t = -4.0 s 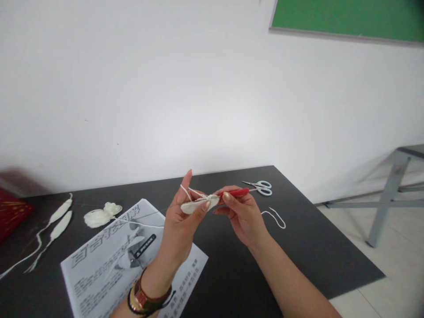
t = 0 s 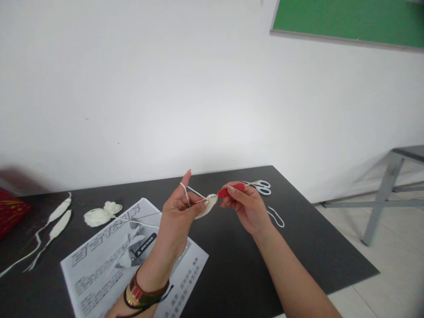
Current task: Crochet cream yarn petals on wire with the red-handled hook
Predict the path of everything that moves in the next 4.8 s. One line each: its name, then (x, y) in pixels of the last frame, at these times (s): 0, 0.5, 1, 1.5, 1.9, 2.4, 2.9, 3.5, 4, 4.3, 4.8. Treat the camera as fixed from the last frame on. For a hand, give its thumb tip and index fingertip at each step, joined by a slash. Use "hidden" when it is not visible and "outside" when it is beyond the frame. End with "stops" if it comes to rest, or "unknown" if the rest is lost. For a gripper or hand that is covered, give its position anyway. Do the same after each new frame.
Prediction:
red-handled crochet hook: (231, 190) (227, 199) (228, 207) (233, 200) (238, 198) (241, 204) (241, 205) (242, 206) (243, 207) (243, 206) (232, 195)
cream crocheted petal on thin wire: (205, 206) (201, 203) (193, 207) (190, 213) (189, 217) (188, 223) (189, 228) (190, 232) (191, 237) (191, 239) (197, 228)
left hand: (208, 199)/(190, 173) (204, 195)/(181, 175) (197, 200)/(192, 172) (194, 206)/(193, 175) (193, 210)/(196, 179) (192, 217)/(203, 189) (193, 222)/(207, 192) (195, 227)/(212, 198) (196, 232)/(215, 204) (196, 235)/(215, 207) (203, 223)/(209, 201)
right hand: (230, 187)/(226, 187) (220, 200)/(217, 194) (220, 208)/(217, 203) (230, 202)/(228, 199) (236, 199)/(233, 198) (239, 206)/(234, 206) (241, 209)/(236, 209) (241, 211)/(237, 209) (243, 212)/(240, 211) (244, 210)/(241, 210) (232, 190)/(230, 193)

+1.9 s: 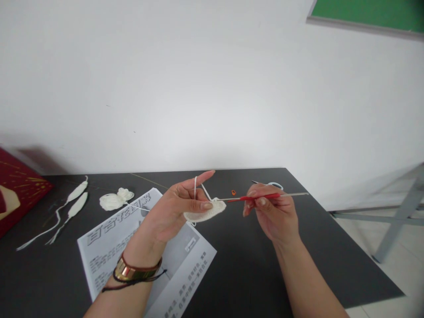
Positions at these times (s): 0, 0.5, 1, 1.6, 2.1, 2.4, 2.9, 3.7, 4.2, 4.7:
red-handled crochet hook: (260, 197) (264, 204) (265, 204) (265, 206) (266, 207) (267, 206) (252, 193) (247, 191) (241, 202) (250, 198)
cream crocheted petal on thin wire: (205, 211) (205, 217) (205, 222) (206, 226) (207, 231) (208, 233) (214, 223) (214, 204) (214, 202) (211, 207)
left hand: (211, 204)/(214, 173) (210, 211)/(221, 184) (211, 217)/(225, 188) (212, 222)/(229, 194) (214, 228)/(232, 201) (213, 231)/(233, 204) (221, 219)/(227, 197) (225, 198)/(218, 172) (224, 193)/(208, 172) (221, 200)/(217, 175)
right hand: (259, 198)/(255, 196) (261, 205)/(257, 205) (264, 209)/(259, 208) (263, 211)/(260, 209) (266, 213)/(264, 211) (268, 211)/(264, 210) (252, 188)/(249, 191) (245, 187)/(243, 190) (235, 202)/(231, 196) (245, 197)/(244, 196)

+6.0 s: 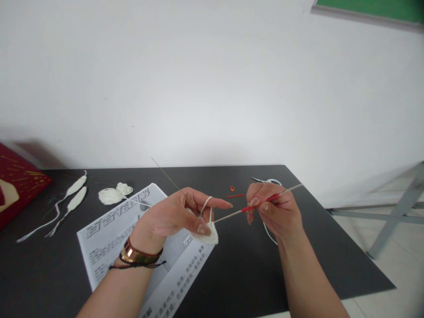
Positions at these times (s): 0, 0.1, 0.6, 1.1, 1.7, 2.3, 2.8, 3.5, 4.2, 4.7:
red-handled crochet hook: (261, 202) (261, 203) (261, 200) (258, 195) (257, 192) (259, 194) (262, 196) (257, 196) stops
cream crocheted petal on thin wire: (205, 231) (205, 231) (207, 220) (208, 213) (209, 213) (210, 223) (211, 222) (210, 205) (210, 205) (211, 201)
left hand: (210, 235)/(228, 207) (211, 236)/(228, 208) (216, 222)/(227, 188) (218, 209)/(220, 176) (219, 211)/(221, 179) (222, 222)/(229, 187) (224, 221)/(229, 186) (219, 200)/(215, 166) (221, 200)/(218, 177) (223, 196)/(219, 188)
right hand: (262, 204)/(257, 205) (262, 205)/(257, 205) (258, 202)/(256, 201) (258, 192)/(257, 195) (259, 189)/(257, 192) (261, 190)/(259, 194) (263, 194)/(263, 197) (254, 197)/(253, 194) (251, 188)/(250, 186) (252, 185)/(250, 193)

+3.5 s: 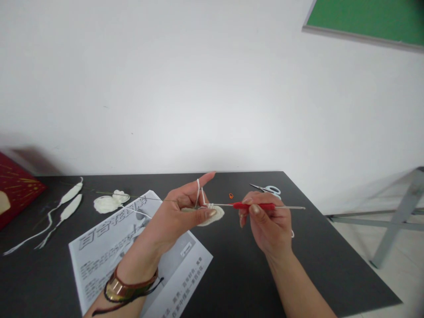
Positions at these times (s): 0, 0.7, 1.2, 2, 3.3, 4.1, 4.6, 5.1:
red-handled crochet hook: (254, 206) (253, 201) (254, 203) (252, 198) (257, 203) (262, 215) (257, 213) (257, 212)
cream crocheted petal on thin wire: (207, 215) (208, 214) (209, 210) (211, 211) (208, 239) (206, 256) (207, 260) (208, 255)
left hand: (217, 210)/(213, 174) (218, 209)/(215, 185) (220, 206)/(217, 197) (225, 205)/(201, 165) (219, 238)/(224, 184) (214, 260)/(235, 212) (219, 271)/(240, 217) (220, 262)/(238, 214)
right hand: (252, 206)/(251, 204) (249, 197)/(248, 195) (250, 194)/(248, 202) (252, 189)/(249, 196) (261, 201)/(258, 203) (268, 215)/(265, 216) (262, 210)/(259, 212) (260, 207)/(258, 211)

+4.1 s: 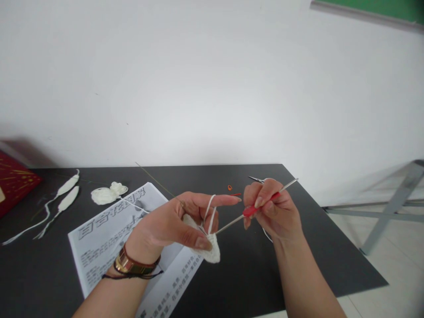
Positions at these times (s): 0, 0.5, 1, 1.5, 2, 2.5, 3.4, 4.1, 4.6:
red-handled crochet hook: (261, 203) (256, 201) (256, 200) (260, 206) (238, 189) (236, 190) (243, 187) (238, 191) (244, 187)
cream crocheted petal on thin wire: (204, 243) (205, 248) (206, 243) (205, 250) (207, 216) (208, 206) (213, 198) (211, 210) (209, 210)
left hand: (212, 247)/(234, 201) (217, 258)/(239, 206) (218, 249)/(237, 203) (213, 261)/(241, 214) (219, 215)/(224, 177) (220, 204)/(218, 170) (223, 198)/(215, 165) (224, 210)/(220, 171) (221, 212)/(218, 171)
right hand: (268, 203)/(264, 204) (262, 198)/(258, 201) (259, 196)/(257, 200) (265, 204)/(261, 206) (237, 183)/(236, 189) (237, 183)/(236, 190) (244, 180)/(243, 188) (238, 184)/(237, 191) (242, 180)/(241, 188)

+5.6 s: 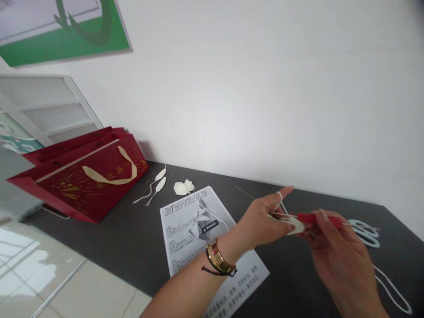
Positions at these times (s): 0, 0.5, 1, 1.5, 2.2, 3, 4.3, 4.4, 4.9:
red-handled crochet hook: (320, 220) (316, 223) (320, 222) (322, 222) (331, 222) (332, 220) (361, 233) (366, 236) (372, 243)
cream crocheted petal on thin wire: (289, 224) (285, 224) (285, 223) (287, 221) (287, 219) (281, 214) (295, 246) (294, 247) (290, 248)
left hand: (300, 231)/(292, 188) (302, 223)/(287, 188) (294, 218)/(286, 191) (295, 213)/(284, 192) (306, 220)/(283, 184) (293, 216)/(281, 181) (313, 253)/(310, 217) (312, 253)/(310, 219) (304, 253)/(310, 223)
right hand: (317, 213)/(315, 214) (297, 218)/(300, 214) (301, 217)/(304, 214) (305, 216)/(310, 213) (322, 216)/(318, 218) (323, 217)/(324, 212) (364, 227)/(354, 233) (370, 230)/(361, 237) (373, 240)/(363, 243)

